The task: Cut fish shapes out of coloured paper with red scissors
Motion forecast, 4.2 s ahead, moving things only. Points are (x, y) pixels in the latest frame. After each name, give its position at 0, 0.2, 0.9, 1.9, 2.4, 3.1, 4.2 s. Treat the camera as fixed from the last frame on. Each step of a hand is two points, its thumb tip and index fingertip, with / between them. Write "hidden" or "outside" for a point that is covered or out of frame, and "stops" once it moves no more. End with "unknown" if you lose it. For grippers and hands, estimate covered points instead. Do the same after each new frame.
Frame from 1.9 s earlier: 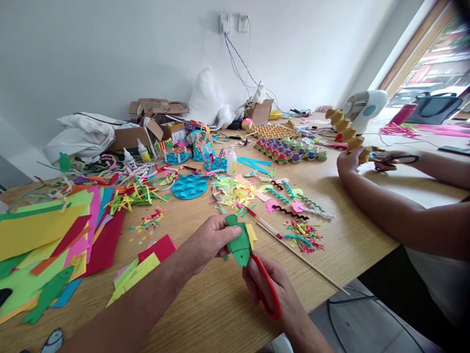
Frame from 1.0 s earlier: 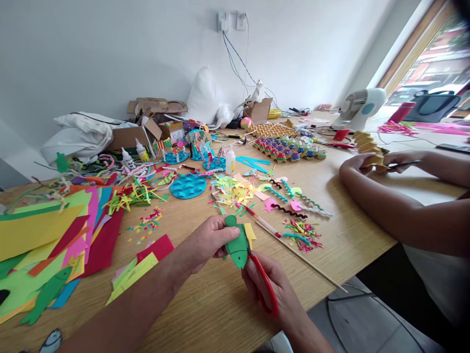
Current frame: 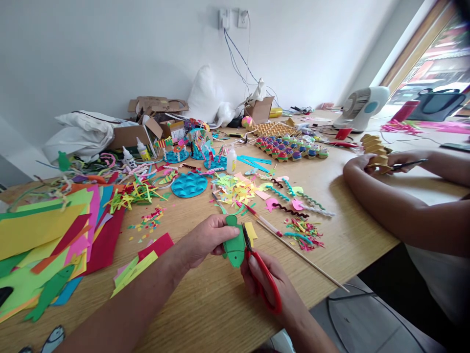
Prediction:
red scissors: (259, 271) (261, 272) (261, 274) (260, 277) (255, 228) (223, 199) (222, 210)
green paper fish: (234, 242) (235, 245) (235, 245) (225, 248) (223, 221) (195, 218) (30, 278)
left hand: (245, 231)/(240, 237) (246, 235)/(239, 239) (246, 235)/(238, 238) (237, 242)/(228, 246) (233, 215)/(228, 218) (193, 213)/(195, 213) (43, 271)/(36, 270)
right hand: (245, 254)/(247, 280) (246, 256)/(248, 280) (248, 258)/(246, 282) (246, 262)/(252, 291) (237, 231)/(242, 236) (205, 209)/(214, 204) (201, 224)/(212, 216)

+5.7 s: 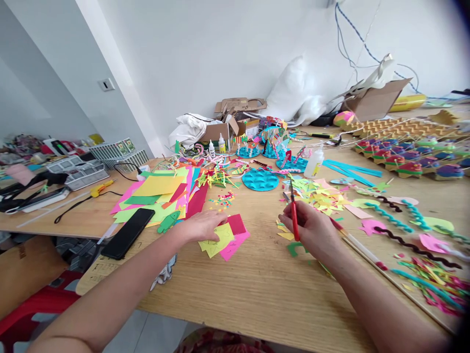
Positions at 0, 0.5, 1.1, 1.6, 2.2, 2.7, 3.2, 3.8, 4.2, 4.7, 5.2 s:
red scissors: (295, 213) (293, 214) (289, 217) (288, 218) (320, 201) (327, 199) (351, 206) (354, 216) (351, 220) (309, 262) (305, 252)
yellow paper with fish outline: (220, 239) (218, 236) (216, 227) (226, 211) (283, 190) (282, 194) (289, 194) (287, 200) (286, 204) (273, 198) (274, 200)
left hand: (218, 240)/(228, 225) (218, 232)/(219, 233) (216, 227)/(231, 214) (229, 211)/(240, 190) (284, 190)/(270, 174) (294, 203)/(288, 204) (298, 198)/(290, 206) (295, 202)/(288, 215) (308, 210)/(296, 224) (294, 201)/(286, 218) (294, 200)/(293, 206)
right hand: (279, 216)/(286, 220) (279, 217)/(285, 220) (273, 222)/(280, 224) (271, 225)/(278, 224) (294, 208)/(299, 203) (304, 206)/(308, 200) (319, 209)/(323, 202) (319, 212)/(326, 210) (317, 214)/(322, 213) (296, 243)/(296, 265) (294, 233)/(291, 258)

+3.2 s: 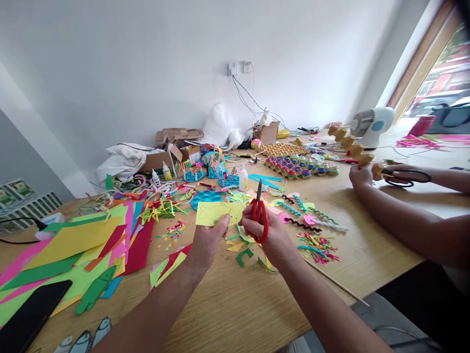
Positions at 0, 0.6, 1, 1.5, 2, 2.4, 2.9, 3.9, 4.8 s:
red scissors: (259, 213) (261, 220) (259, 224) (243, 270) (240, 262) (240, 261) (240, 262) (245, 263) (250, 267)
yellow paper with fish outline: (220, 215) (220, 220) (219, 224) (208, 222) (210, 223) (211, 224) (212, 225) hidden (220, 226)
left hand: (228, 215)/(225, 224) (228, 219)/(225, 232) (236, 224)/(230, 238) (225, 219)/(223, 236) (225, 218)/(227, 223) (226, 218)/(230, 230) (229, 220)/(230, 226) unknown
right hand: (242, 221)/(245, 214) (242, 224)/(247, 220) (240, 226)/(245, 223) (231, 257)/(236, 277) (229, 248)/(232, 272) (228, 247)/(233, 272) (229, 245)/(232, 271) (235, 247)/(237, 273) (241, 249)/(238, 273)

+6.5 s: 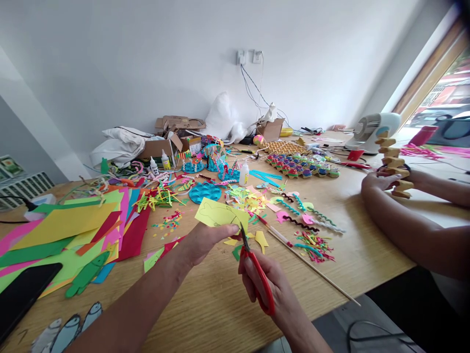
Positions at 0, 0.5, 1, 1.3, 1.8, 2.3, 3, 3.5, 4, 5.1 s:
yellow paper with fish outline: (222, 216) (224, 218) (224, 218) (225, 219) (227, 220) (227, 221) (228, 221) (227, 222) (228, 223) (228, 226)
left hand: (242, 226)/(243, 226) (244, 223)/(247, 215) (242, 226)/(246, 219) (243, 226)/(248, 220) (244, 231)/(250, 223) (243, 233)/(249, 227) (242, 230)/(249, 227) (241, 233)/(246, 223) (241, 236)/(245, 228) (241, 237)/(244, 231)
right hand: (244, 255)/(240, 277) (244, 257)/(243, 279) (244, 258)/(242, 280) (243, 259)/(242, 282) (245, 260)/(242, 281) (244, 261)/(243, 283) (245, 260)/(242, 282) (245, 262)/(245, 285) (245, 263)/(246, 287) (244, 265)/(249, 291)

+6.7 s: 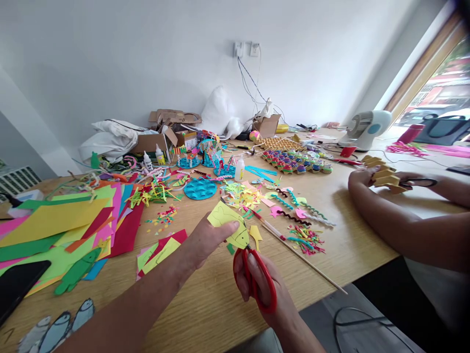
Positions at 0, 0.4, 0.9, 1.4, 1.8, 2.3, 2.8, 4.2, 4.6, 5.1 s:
yellow paper with fish outline: (228, 224) (230, 225) (233, 228) (234, 228) (234, 228) (232, 228) (229, 229) (230, 232) stops
left hand: (243, 223)/(241, 224) (243, 224)/(243, 227) (247, 227)/(244, 227) (246, 227)/(245, 227) (247, 227)/(245, 228) (247, 228)/(244, 228) (245, 231)/(242, 230) (247, 234)/(241, 230) (247, 235)/(242, 232) (245, 237)/(242, 233)
right hand: (245, 252)/(236, 275) (246, 251)/(238, 275) (248, 251)/(240, 276) (248, 252)/(241, 277) (248, 252)/(241, 277) (249, 254)/(239, 275) (247, 257)/(245, 284) (247, 260)/(244, 283) (246, 261)/(244, 285) (246, 264)/(244, 286)

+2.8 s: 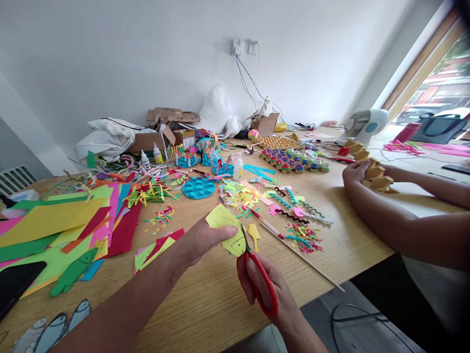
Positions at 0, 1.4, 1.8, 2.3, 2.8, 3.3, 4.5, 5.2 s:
red scissors: (254, 272) (253, 274) (253, 273) (253, 275) (252, 277) (253, 277) (255, 255) (262, 259)
yellow paper with fish outline: (227, 228) (228, 231) (228, 232) (226, 233) (226, 234) (224, 236) (235, 205) (246, 203)
left hand: (243, 229)/(239, 228) (245, 233)/(239, 229) (245, 234)/(240, 231) (243, 236)/(240, 232) (241, 238)/(239, 235) (237, 241)/(238, 239) (242, 222)/(239, 221) (253, 214)/(246, 220)
right hand: (244, 256)/(243, 283) (244, 259)/(242, 282) (243, 260)/(242, 284) (244, 263)/(242, 285) (242, 264)/(243, 287) (242, 264)/(243, 289) (246, 240)/(241, 262) (254, 243)/(248, 265)

